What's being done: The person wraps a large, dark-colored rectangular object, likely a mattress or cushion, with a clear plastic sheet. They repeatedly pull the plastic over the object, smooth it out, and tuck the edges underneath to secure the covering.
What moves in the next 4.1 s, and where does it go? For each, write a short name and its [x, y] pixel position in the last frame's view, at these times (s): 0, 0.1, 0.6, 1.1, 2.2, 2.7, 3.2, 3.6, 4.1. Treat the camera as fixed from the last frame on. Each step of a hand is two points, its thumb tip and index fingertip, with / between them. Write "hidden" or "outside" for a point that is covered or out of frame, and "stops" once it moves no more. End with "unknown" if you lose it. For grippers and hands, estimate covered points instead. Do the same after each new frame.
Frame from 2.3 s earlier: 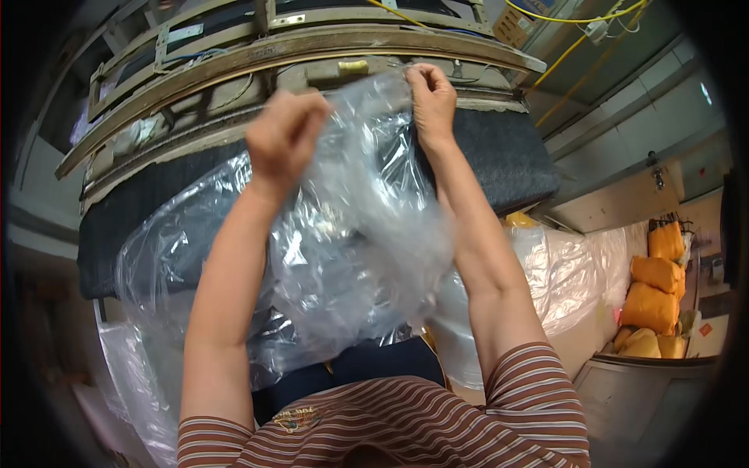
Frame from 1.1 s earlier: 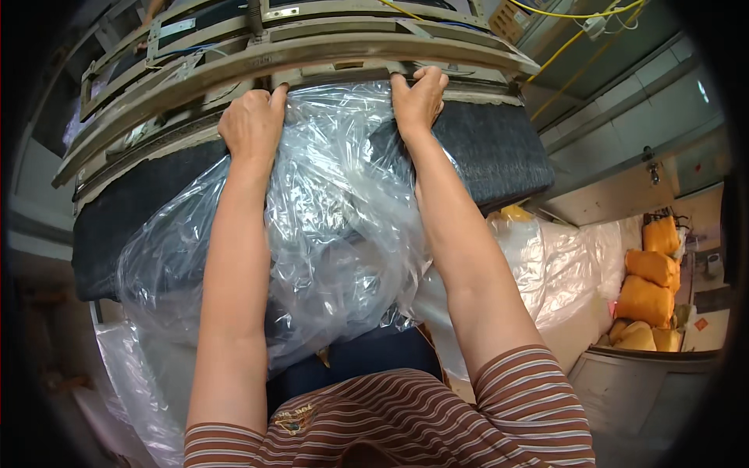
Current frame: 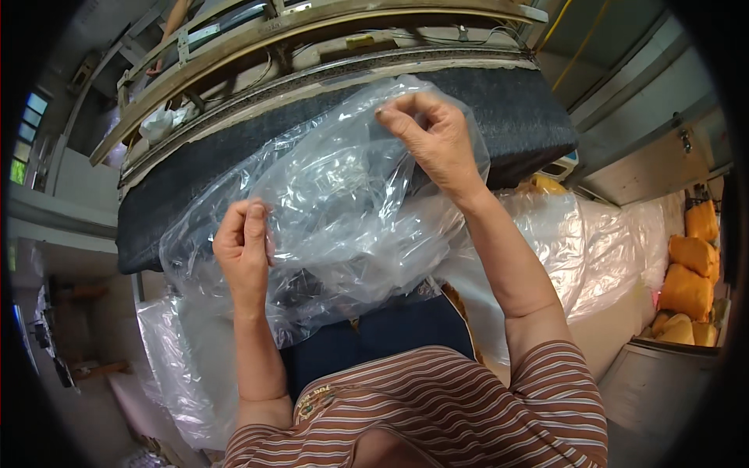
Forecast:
clear plastic sheet: [328, 211] [330, 220] [366, 267] [422, 229] [355, 188] [265, 243] [267, 240] [295, 247] [350, 279]
left hand: [258, 205]/[269, 209] [255, 210]/[257, 208] [412, 180]/[421, 174] [155, 198]/[159, 182] [106, 244]/[101, 244] [113, 217]/[114, 217] [120, 203]/[121, 204] [116, 204]/[115, 203] [126, 193]/[128, 192]
right hand: [388, 117]/[389, 108] [397, 140]/[391, 118] [434, 188]/[408, 172] [698, 195]/[687, 167] [531, 87]/[544, 92] [461, 92]/[471, 104] [332, 282]/[330, 274] [480, 283]/[488, 248] [682, 243]/[693, 227]

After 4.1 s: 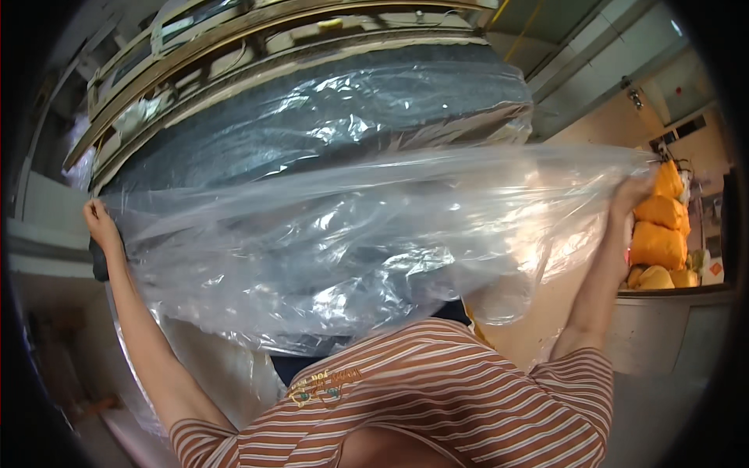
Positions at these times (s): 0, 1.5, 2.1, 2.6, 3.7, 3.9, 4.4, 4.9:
clear plastic sheet: [345, 222] [333, 214] [292, 185] [269, 186] [219, 208] [210, 212] [242, 222] [337, 172]
left hand: [95, 200]/[97, 199] [52, 280]/[52, 277] [71, 247]/[73, 241] [101, 174]/[102, 175] [67, 214]/[75, 210] [69, 244]/[76, 242] [55, 287]/[56, 286] [207, 151]/[201, 147]
right hand: [640, 171]/[647, 156] [471, 104]/[471, 95] [490, 5]/[488, 6] [465, 29]/[468, 31] [491, 40]/[497, 38] [491, 71]/[496, 61] [437, 82]/[430, 65] [441, 100]/[453, 75]

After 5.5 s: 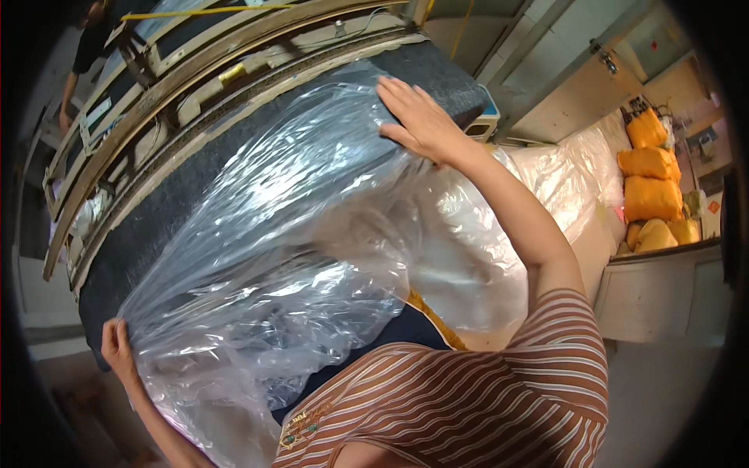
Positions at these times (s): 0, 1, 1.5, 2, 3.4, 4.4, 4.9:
clear plastic sheet: [281, 246] [275, 283] [250, 255] [255, 235] [279, 262] [182, 319] [262, 447]
left hand: [120, 323]/[121, 325] [165, 420]/[165, 418] [91, 276]/[93, 273] [89, 235]/[91, 242] [224, 328]/[226, 327] [226, 344]/[227, 338] outside
right hand: [384, 127]/[382, 88] [324, 85]/[326, 81] [359, 43]/[366, 45] [362, 37]/[376, 36] [372, 213]/[369, 206] [170, 357]/[147, 345] [191, 233]/[169, 232]

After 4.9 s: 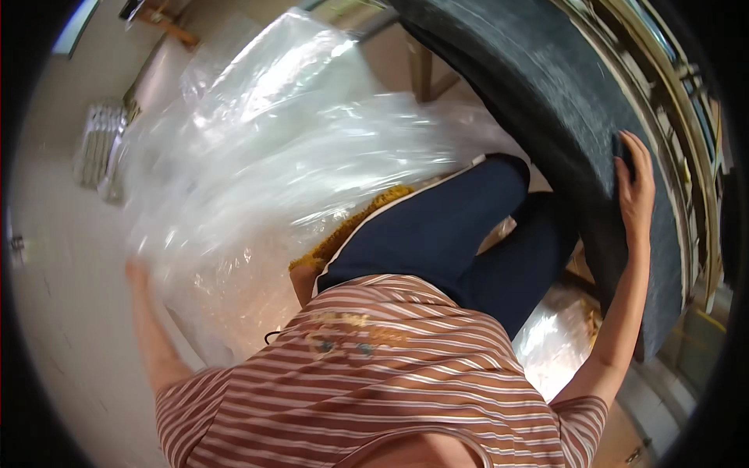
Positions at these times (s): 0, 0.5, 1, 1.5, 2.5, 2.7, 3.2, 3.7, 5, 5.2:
clear plastic sheet: [281, 175] [256, 228] [256, 228] [256, 228] hidden hidden hidden hidden hidden hidden
clear plastic sheet: hidden hidden hidden hidden [522, 354] [518, 350] [523, 372] [579, 398] [572, 190] [594, 176]
left hand: [134, 226]/[133, 226] [210, 148]/[207, 133] [336, 224]/[337, 221] [229, 235]/[225, 232] [571, 57]/[565, 49] [565, 53]/[560, 44] [558, 48]/[553, 36] [597, 300]/[618, 284] [504, 34]/outside [488, 9]/outside
right hand: [620, 159]/[622, 135] [659, 218]/[662, 205] [660, 262]/[667, 248] [664, 256]/[669, 247] [555, 353]/[548, 356] [544, 355]/[537, 361] [520, 410]/[521, 408] [592, 343]/[589, 336] [677, 329]/[675, 330] [698, 322]/[709, 320]

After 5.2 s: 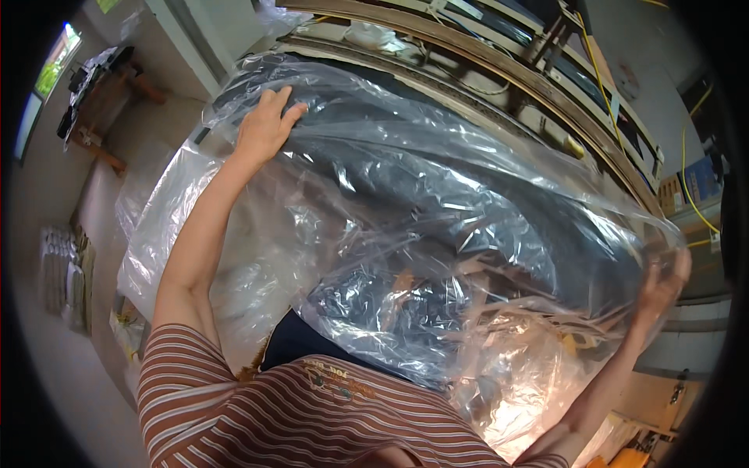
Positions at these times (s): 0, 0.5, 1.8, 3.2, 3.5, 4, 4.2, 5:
clear plastic sheet: [421, 228] [426, 226] [461, 211] [432, 199] stops
clear plastic sheet: hidden hidden [193, 242] [215, 310] [527, 371] [526, 394] [513, 372] [361, 270]
left hand: [305, 106]/[290, 91] [301, 90]/[279, 74] [197, 206]/[193, 209] [311, 383]/[327, 382] [290, 314]/[303, 213] [547, 290]/[538, 288] [551, 302]/[544, 298] [95, 99]/[109, 82]
right hand: [662, 269]/[675, 257] [632, 287]/[637, 281] [629, 255]/[639, 253] [235, 216]/[254, 193] [595, 440]/[594, 416] [584, 442]/[583, 446] [578, 355]/[592, 353] [648, 306]/[641, 308]

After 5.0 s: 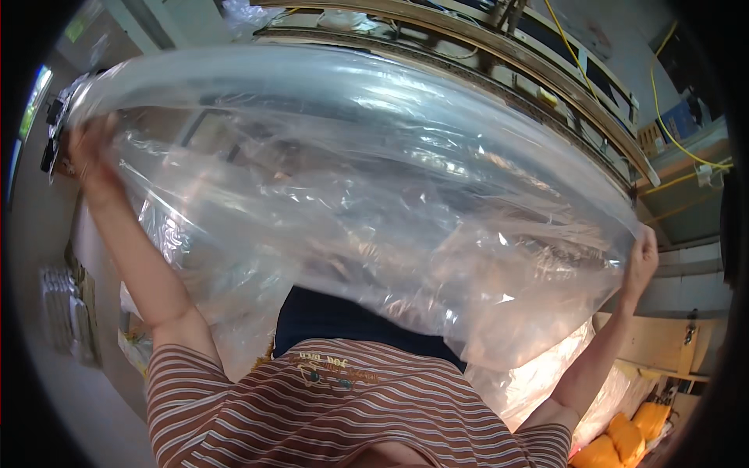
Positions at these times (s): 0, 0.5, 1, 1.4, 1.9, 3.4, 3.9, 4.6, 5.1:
clear plastic sheet: [410, 181] [410, 181] [410, 181] [410, 181] [410, 181] [426, 214] [440, 223] [430, 216] [456, 198]
clear plastic sheet: [369, 199] [385, 233] [383, 209] [384, 195] [384, 195] [431, 215] [453, 232] [448, 229] [472, 203]
left hand: [86, 109]/[97, 93] [234, 182]/[226, 198] [262, 89]/[253, 89] [270, 84]/[267, 69] [273, 75]/[261, 66] [229, 74]/[230, 68] [211, 69]/[207, 68] [157, 102]/[163, 100] [242, 46]/[239, 48]
right hand: [640, 228]/[634, 232] [599, 231]/[608, 250] [598, 231]/[607, 248] [599, 232]/[608, 249] [598, 231]/[607, 247] [617, 293]/[614, 284] [620, 215]/[620, 215] [619, 196]/[618, 192] [633, 198]/[632, 197]

